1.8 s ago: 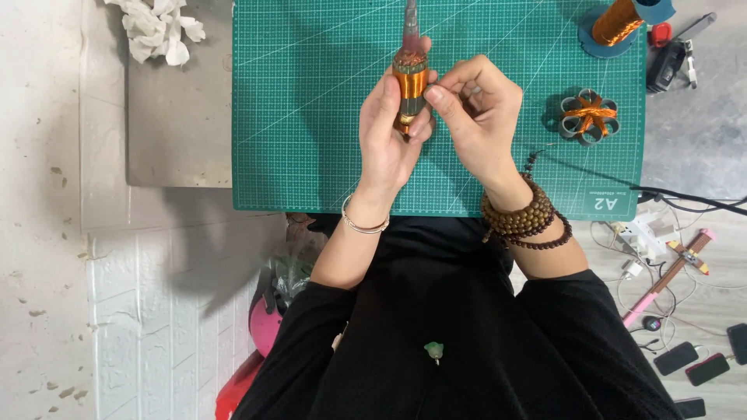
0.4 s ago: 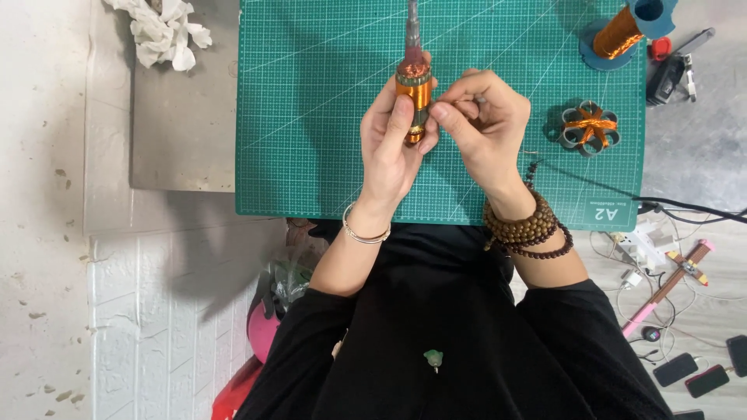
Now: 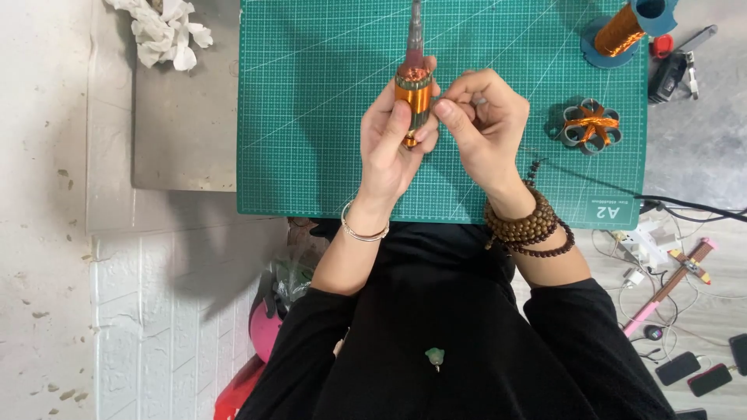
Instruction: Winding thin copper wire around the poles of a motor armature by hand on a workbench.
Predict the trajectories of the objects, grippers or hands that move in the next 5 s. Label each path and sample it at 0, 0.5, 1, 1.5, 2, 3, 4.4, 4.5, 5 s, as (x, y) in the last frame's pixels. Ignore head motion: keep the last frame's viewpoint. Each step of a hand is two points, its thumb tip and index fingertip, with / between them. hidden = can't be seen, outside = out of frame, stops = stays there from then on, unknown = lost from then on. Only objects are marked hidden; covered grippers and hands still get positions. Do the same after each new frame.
copper-wound motor armature: (413, 97) (416, 100) (410, 103) (412, 95) (411, 92) (413, 78) (417, 84) (418, 84) (412, 91)
left hand: (406, 107)/(432, 69) (407, 111)/(431, 66) (413, 112)/(428, 67) (417, 110)/(424, 62) (395, 100)/(410, 60) (399, 89)/(405, 50) (412, 93)/(419, 65) (409, 91)/(417, 64) (409, 102)/(424, 72)
right hand: (439, 101)/(447, 103) (441, 102)/(448, 105) (436, 105)/(442, 108) (434, 102)/(440, 105) (430, 105)/(436, 106) (437, 96)/(439, 95) (441, 102)/(439, 100) (442, 102)/(439, 100) (427, 103)/(428, 103)

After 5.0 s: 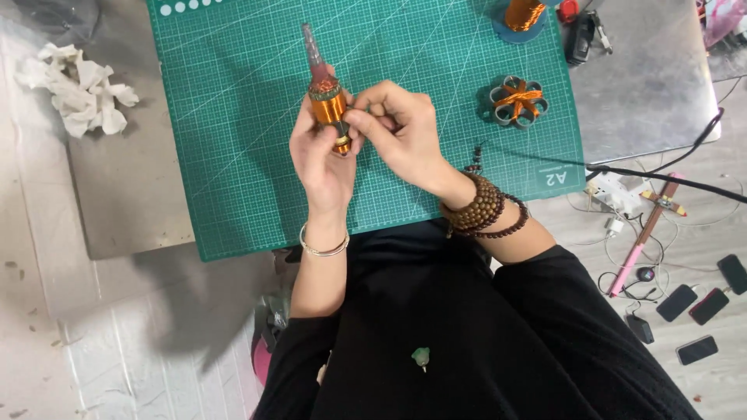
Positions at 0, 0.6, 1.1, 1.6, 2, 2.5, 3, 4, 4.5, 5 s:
copper-wound motor armature: (329, 106) (325, 102) (307, 117) (306, 133) (284, 157) (231, 174) (184, 143) outside outside (89, 176)
flower-shaped bobbin with copper wire: (517, 102) (517, 102) (517, 102) (517, 102) (517, 102) (500, 91) (476, 77) (486, 51) (493, 82) (493, 82)
thin copper wire strand: hidden hidden hidden (344, 128) (338, 126) (330, 123) (346, 81) (320, 102) (339, 111) hidden
left hand: (328, 118)/(337, 86) (327, 118)/(331, 74) (311, 129)/(300, 89) (317, 143)/(297, 98) (299, 165)/(269, 120) (243, 179)/(205, 139) (195, 156)/(169, 114) outside/(11, 201) outside/(9, 259) (105, 183)/(89, 160)
right hand: (346, 115)/(347, 115) (347, 111)/(356, 114) (357, 121)/(360, 123) (366, 113)/(366, 114) (396, 91)/(403, 92) (449, 36)/(456, 38) outside/(505, 8) (535, 32)/(544, 45) (566, 41)/(578, 54) (563, 52)/(575, 1)

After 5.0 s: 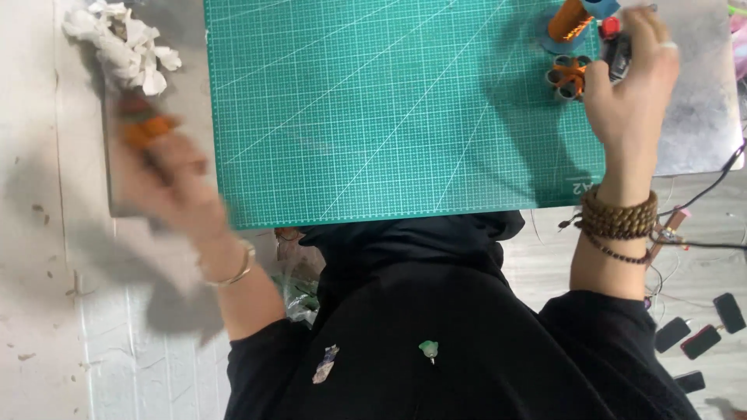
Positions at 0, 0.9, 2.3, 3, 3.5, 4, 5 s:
copper-wound motor armature: (147, 128) (379, 113) (378, 124) (378, 124) (380, 124) (386, 115) (388, 115)
left hand: (161, 137)/(148, 113) (372, 124)/(377, 81) (368, 133)/(389, 93) (373, 132)/(391, 91) (369, 130)/(382, 92) (375, 123)/(396, 94) (380, 127)/(391, 92)
right hand: (608, 66)/(627, 17) (391, 130)/(399, 134) (396, 134)/(400, 136) (398, 133)/(401, 139) (395, 135)/(398, 137) (402, 127)/(406, 130) (404, 125)/(408, 127)

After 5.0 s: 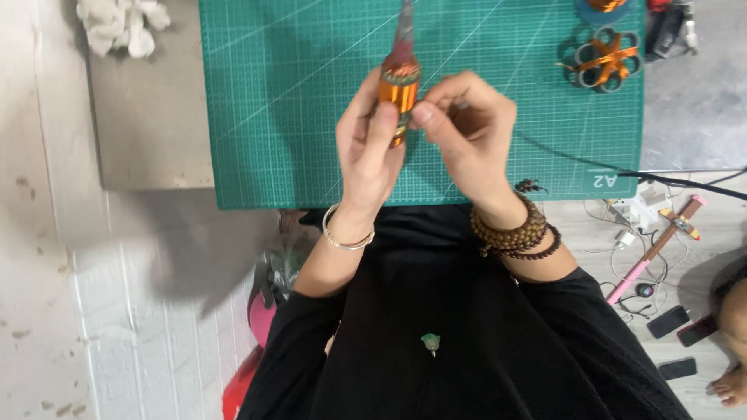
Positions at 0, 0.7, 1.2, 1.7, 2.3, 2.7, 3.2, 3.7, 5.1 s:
copper-wound motor armature: (398, 93) (381, 88) (387, 91) (388, 91) (385, 92) (389, 87) (394, 96) (402, 94) (409, 97)
left hand: (388, 108)/(402, 66) (377, 100)/(382, 65) (380, 94)/(389, 73) (381, 101)/(383, 63) (387, 103)/(384, 66) (387, 101)/(389, 64) (389, 106)/(388, 65) (398, 108)/(405, 55) (387, 101)/(402, 58)
right hand: (416, 107)/(420, 108) (413, 98)/(413, 94) (409, 104)/(408, 98) (409, 106)/(410, 109) (407, 107)/(410, 103) (412, 106)/(414, 102) (414, 106)/(416, 111) (422, 109)/(426, 115) (427, 106)/(436, 114)

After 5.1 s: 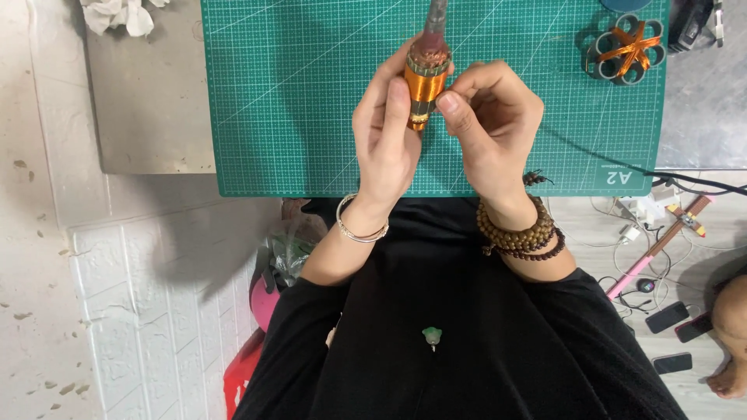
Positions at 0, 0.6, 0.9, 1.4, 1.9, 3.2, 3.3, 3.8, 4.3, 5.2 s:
flower-shaped bobbin with copper wire: (629, 49) (629, 49) (629, 49) (629, 49) (629, 49) (629, 49) (629, 49) (614, 48) (601, 53) (569, 64)
left hand: (402, 88)/(418, 42) (393, 78)/(423, 44) (409, 85)/(428, 46) (413, 84)/(431, 57) (425, 98)/(439, 54) (402, 89)/(428, 47) (422, 96)/(433, 53) (423, 95)/(433, 49) (415, 91)/(439, 52) (419, 89)/(439, 42)

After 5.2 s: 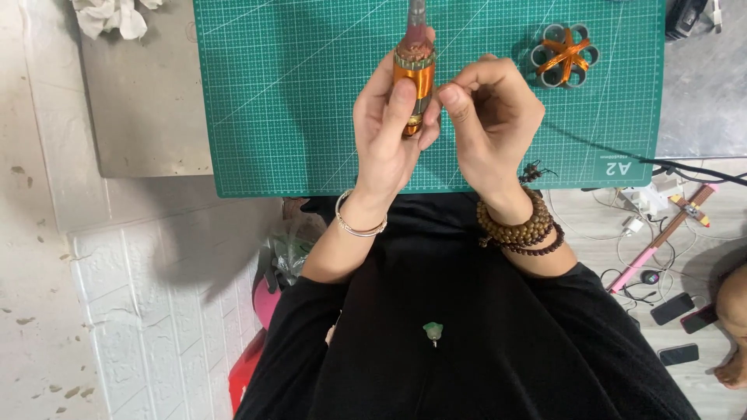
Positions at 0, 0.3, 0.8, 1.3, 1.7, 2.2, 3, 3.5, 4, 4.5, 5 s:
copper-wound motor armature: (413, 78) (417, 81) (414, 82) (414, 81) (413, 86) (411, 50) (373, 35) (237, 62) (102, 39) (7, 20) outside
flower-shaped bobbin with copper wire: (564, 55) (557, 58) (551, 61) (542, 66) (537, 69) hidden hidden hidden (582, 24) (599, 41) hidden
thin copper wire strand: hidden hidden hidden hidden hidden hidden hidden (396, 29) (383, 24) (380, 18) (375, 19)
left hand: (410, 84)/(429, 36) (406, 84)/(433, 39) (410, 91)/(426, 43) (412, 96)/(430, 45) (419, 105)/(425, 59) (425, 69)/(409, 3) (396, 58)/outside (262, 74)/(199, 6) (121, 60)/(98, 4) (32, 49)/outside outside/(6, 10)
right hand: (445, 85)/(452, 90) (447, 86)/(453, 91) (442, 89)/(447, 94) (443, 91)/(451, 94) (440, 95)/(448, 98) (472, 43)/(482, 57) unknown

